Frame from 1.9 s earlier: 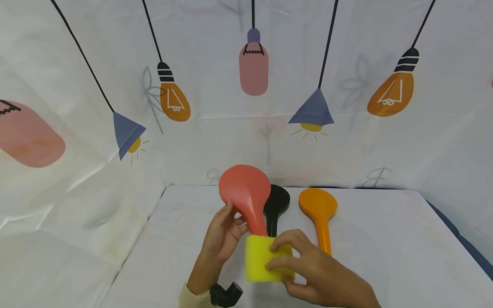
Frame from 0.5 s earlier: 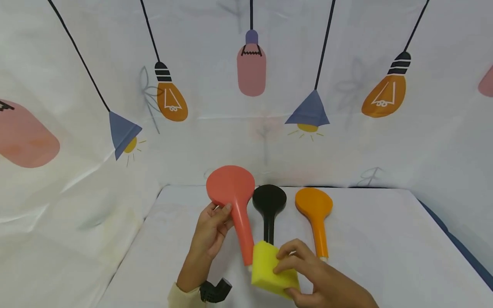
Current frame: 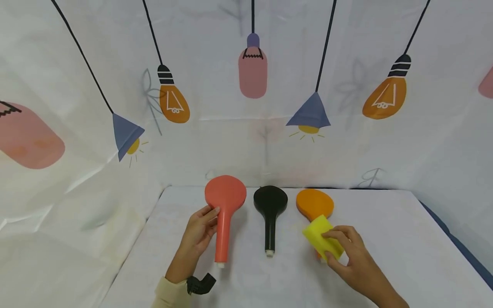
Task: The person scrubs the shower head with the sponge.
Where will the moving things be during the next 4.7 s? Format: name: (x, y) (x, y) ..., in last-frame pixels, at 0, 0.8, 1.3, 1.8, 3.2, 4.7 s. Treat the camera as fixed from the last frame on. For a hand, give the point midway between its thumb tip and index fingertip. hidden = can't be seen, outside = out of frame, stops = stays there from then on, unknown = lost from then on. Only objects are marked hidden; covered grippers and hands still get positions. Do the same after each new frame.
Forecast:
yellow sponge: (323, 237) (350, 240) (364, 240) (378, 239) (348, 231) (332, 235)
left hand: (219, 208) (215, 210) (214, 210) (213, 208) (249, 203) (263, 210)
right hand: (327, 251) (355, 250) (370, 249) (383, 248) (353, 239) (335, 240)

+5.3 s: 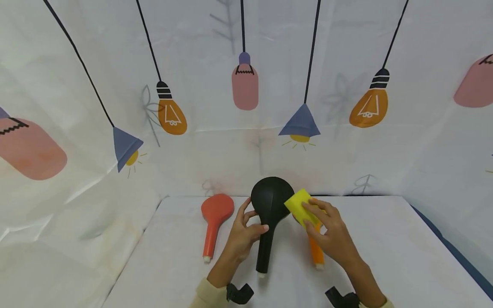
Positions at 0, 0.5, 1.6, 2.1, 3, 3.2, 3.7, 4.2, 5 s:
black shower head: (270, 213) (275, 196) (283, 232) (281, 235) (292, 209) (281, 236) (281, 224) (269, 200) (273, 221)
yellow sponge: (303, 210) (275, 218) (294, 208) (284, 216) (274, 225) (287, 212) (315, 202) (270, 223) (306, 202)
left hand: (259, 214) (261, 216) (276, 226) (275, 225) (277, 231) (280, 235) (271, 224) (255, 215) (266, 226)
right hand: (306, 218) (279, 233) (297, 224) (287, 233) (280, 240) (290, 227) (317, 212) (273, 242) (308, 217)

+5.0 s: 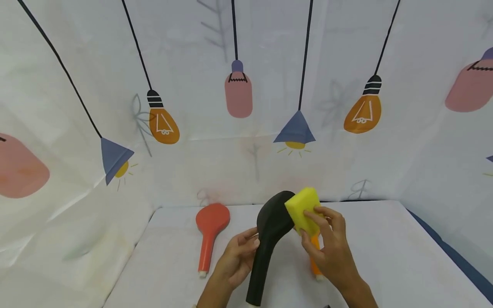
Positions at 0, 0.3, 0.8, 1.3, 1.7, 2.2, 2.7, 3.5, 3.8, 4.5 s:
black shower head: (270, 231) (263, 232) (266, 213) (270, 232) (272, 229) (259, 219) (273, 228) (280, 230) (287, 239) (279, 249)
yellow sponge: (303, 211) (282, 221) (264, 239) (299, 213) (310, 210) (285, 228) (316, 214) (318, 223) (324, 216) (301, 228)
left hand: (263, 236) (259, 234) (253, 232) (265, 237) (265, 237) (254, 228) (265, 238) (268, 245) (276, 254) (279, 257)
right hand: (306, 227) (284, 241) (268, 260) (307, 228) (316, 221) (289, 236) (325, 218) (324, 218) (334, 215) (306, 242)

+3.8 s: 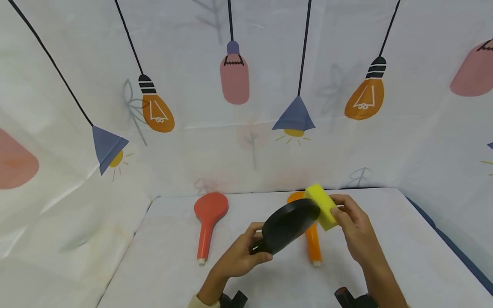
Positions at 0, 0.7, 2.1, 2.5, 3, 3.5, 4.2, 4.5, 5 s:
black shower head: (285, 229) (277, 239) (272, 230) (265, 199) (274, 222) (266, 221) (252, 209) (260, 211) (281, 232)
yellow sponge: (323, 206) (299, 219) (293, 210) (274, 219) (306, 203) (290, 209) (271, 251) (278, 226) (311, 200)
left hand: (273, 244) (277, 247) (270, 238) (263, 232) (267, 228) (266, 226) (248, 216) (254, 218) (274, 233)
right hand: (332, 205) (303, 233) (295, 228) (280, 238) (311, 217) (295, 228) (280, 266) (284, 241) (314, 215)

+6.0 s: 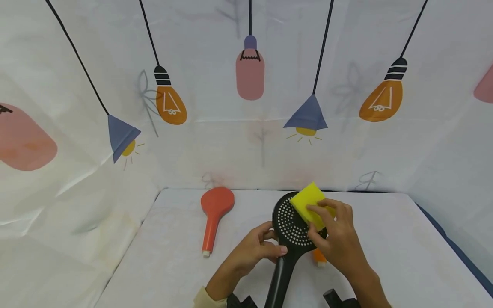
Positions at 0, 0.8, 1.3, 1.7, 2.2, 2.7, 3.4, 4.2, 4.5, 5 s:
black shower head: (293, 239) (297, 245) (292, 246) (290, 249) (296, 240) (274, 216) (275, 218) (265, 211) (265, 212) (262, 207)
yellow sponge: (312, 205) (308, 205) (294, 215) (289, 224) (330, 202) (295, 219) (275, 249) (278, 288) (282, 254) (277, 228)
left hand: (288, 238) (291, 246) (292, 245) (294, 244) (290, 240) (268, 218) (257, 213) (248, 202) (249, 204) (252, 206)
right hand: (313, 220) (311, 219) (297, 232) (295, 241) (333, 214) (299, 234) (282, 269) (291, 306) (294, 271) (287, 247)

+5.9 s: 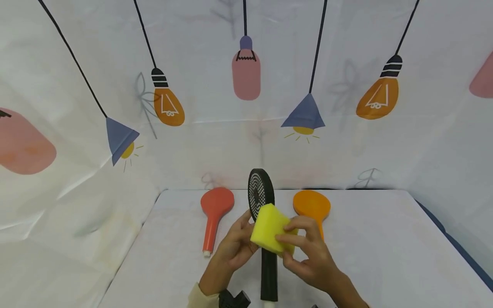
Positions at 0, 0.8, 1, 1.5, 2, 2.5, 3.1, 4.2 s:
black shower head: (263, 200) (256, 208) (262, 208) (256, 212) (251, 205) (262, 215) (249, 204) (262, 211)
yellow sponge: (273, 230) (270, 251) (276, 236) (279, 230) (280, 274) (286, 219) (276, 255) (272, 252)
left hand: (259, 218) (258, 212) (264, 223) (262, 225) (251, 211) (268, 224) (248, 211) (256, 211)
right hand: (282, 249) (280, 269) (286, 255) (288, 249) (287, 291) (292, 236) (289, 272) (278, 272)

